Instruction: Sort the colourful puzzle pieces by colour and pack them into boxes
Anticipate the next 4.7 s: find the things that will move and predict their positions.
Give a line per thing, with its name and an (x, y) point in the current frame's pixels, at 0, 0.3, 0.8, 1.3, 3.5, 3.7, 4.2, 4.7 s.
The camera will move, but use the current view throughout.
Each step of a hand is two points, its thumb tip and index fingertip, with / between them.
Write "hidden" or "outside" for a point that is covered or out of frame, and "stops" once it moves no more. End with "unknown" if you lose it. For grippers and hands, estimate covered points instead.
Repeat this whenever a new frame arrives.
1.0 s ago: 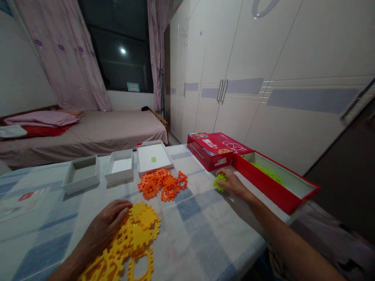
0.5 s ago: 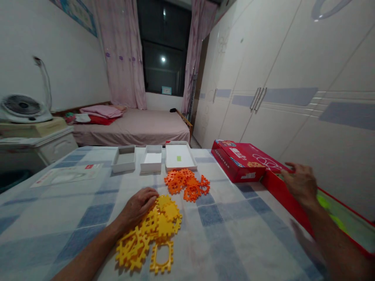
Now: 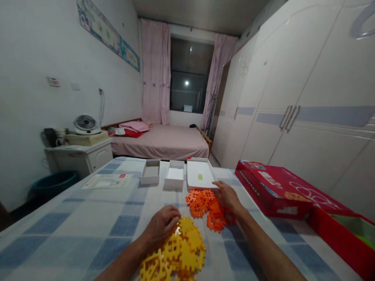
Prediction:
white box lid with red and teal pattern: (200, 174) (202, 175) (215, 163) outside outside stops
small white box: (175, 175) (175, 175) (175, 175) (175, 175) (175, 175) (175, 175) (172, 175) (269, 226)
right hand: (218, 190)/(211, 184) (217, 191)/(215, 194) (229, 180)/(231, 181) outside (305, 266)/(302, 267) (218, 209)/(212, 201) (180, 179)/(178, 176) (290, 259)/(303, 264)

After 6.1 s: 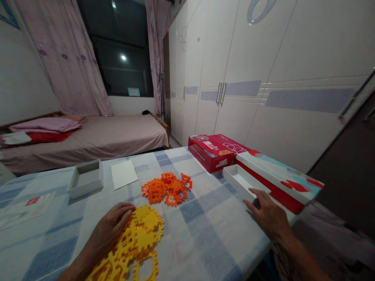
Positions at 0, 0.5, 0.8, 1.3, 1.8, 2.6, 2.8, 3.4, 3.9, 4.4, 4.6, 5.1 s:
small bunch of orange puzzle pieces: (169, 180) (169, 180) (169, 180) (164, 181) (165, 179) (244, 162) (233, 176) (233, 176) (233, 176) (233, 176) hidden hidden
large bunch of orange puzzle pieces: (175, 190) (175, 190) (175, 190) (175, 190) (175, 190) (175, 190) (175, 190) (169, 197) (170, 196) (184, 178) (225, 159) (242, 178)
right hand: (249, 199)/(251, 191) (238, 189)/(243, 179) (172, 188)/(175, 171) (154, 193)/(157, 178) (166, 183)/(161, 179) (240, 161)/(242, 159) (231, 163)/(235, 157) (161, 210)/(161, 190) (165, 204)/(165, 189) (180, 182)/(185, 169) (216, 161)/(224, 153) (238, 169)/(242, 168)

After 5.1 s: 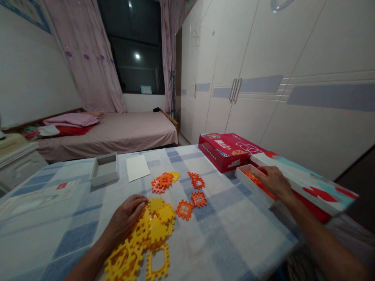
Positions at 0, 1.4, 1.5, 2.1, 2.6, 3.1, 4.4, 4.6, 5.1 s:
few orange puzzle pieces: (196, 182) (192, 175) (191, 175) (261, 176) (251, 175) stops
orange square puzzle piece: (185, 210) (185, 210) (185, 210) (185, 210) (185, 210) (185, 210) (257, 176) hidden hidden
right hand: (253, 170)/(258, 169) (191, 181)/(191, 177) (192, 180)/(191, 176) (260, 175)/(260, 172) (253, 172)/(248, 173) (255, 177)/(253, 178) (251, 175)/(248, 170) (251, 175)/(245, 173) (182, 180)/(178, 172)

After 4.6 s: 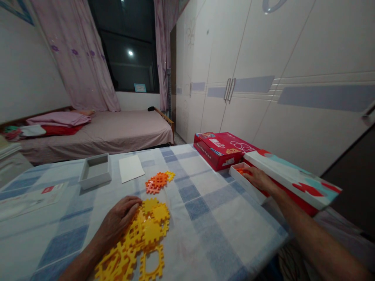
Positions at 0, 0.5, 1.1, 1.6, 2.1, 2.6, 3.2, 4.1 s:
cluster of orange puzzle pieces: (156, 183) (156, 183) (156, 183) (158, 183) (159, 180) (149, 187) (234, 166) (252, 177)
small yellow square puzzle piece: (170, 176) (170, 176) (180, 176) (164, 199) stops
right hand: (245, 173)/(239, 172) (177, 180)/(173, 172) (178, 179)/(179, 168) (163, 184)/(165, 174) (165, 178)/(164, 183) (150, 188)/(151, 185) (233, 166)/(234, 159) (256, 184)/(253, 179)

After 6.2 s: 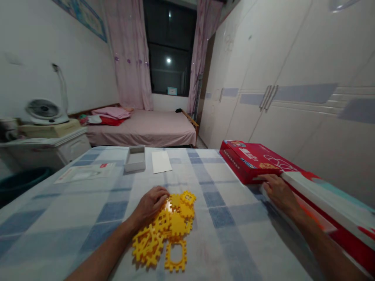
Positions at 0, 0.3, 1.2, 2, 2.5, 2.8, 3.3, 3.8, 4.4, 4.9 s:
small grey-lined box: (135, 158) (135, 158) (135, 158) (135, 158) (135, 158) (135, 158) (135, 158) (135, 158) (136, 158) (149, 158)
white printed card: (161, 162) (161, 162) hidden (306, 199) (293, 204) (293, 206) (292, 203) (297, 205) stops
left hand: (166, 195)/(170, 199) (165, 195)/(170, 199) (166, 197)/(169, 199) (168, 197)/(169, 198) (168, 196)/(169, 198) (168, 196)/(168, 198) (168, 197)/(168, 198) (167, 195)/(170, 200) (137, 171)/(140, 164) (149, 167)/(151, 164)
right hand: (262, 182)/(254, 178) (191, 182)/(185, 176) unknown

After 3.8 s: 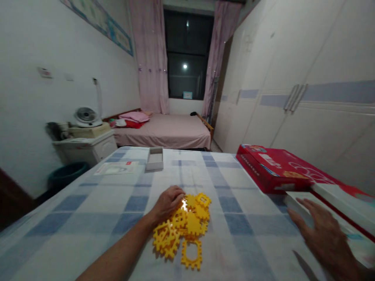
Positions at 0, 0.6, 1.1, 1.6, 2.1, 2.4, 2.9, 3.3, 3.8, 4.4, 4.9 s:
small grey-lined box: (155, 158) (154, 159) (166, 159) (226, 191) (236, 203) stops
bunch of yellow puzzle pieces: (183, 222) (183, 222) (183, 222) (183, 222) (183, 222) (186, 218) (189, 215) (189, 208) (187, 200) (234, 191) (232, 197)
left hand: (182, 195)/(185, 200) (156, 170)/(158, 164) (166, 167)/(168, 165) (227, 208)/(228, 207) (187, 240)/(184, 204) (190, 231)/(190, 206) (193, 224)/(193, 207) (189, 212)/(189, 202) (188, 196)/(189, 188) (238, 182)/(236, 178) (235, 187)/(234, 185)
right hand: (287, 211)/(290, 198) (223, 204)/(221, 196) (223, 204)/(221, 195) (236, 197)/(233, 186) (246, 188)/(241, 192) (235, 192)/(230, 186) (237, 193)/(231, 190) (237, 194)/(232, 189) (238, 193)/(232, 190) (238, 192)/(231, 190) (241, 190)/(232, 190)

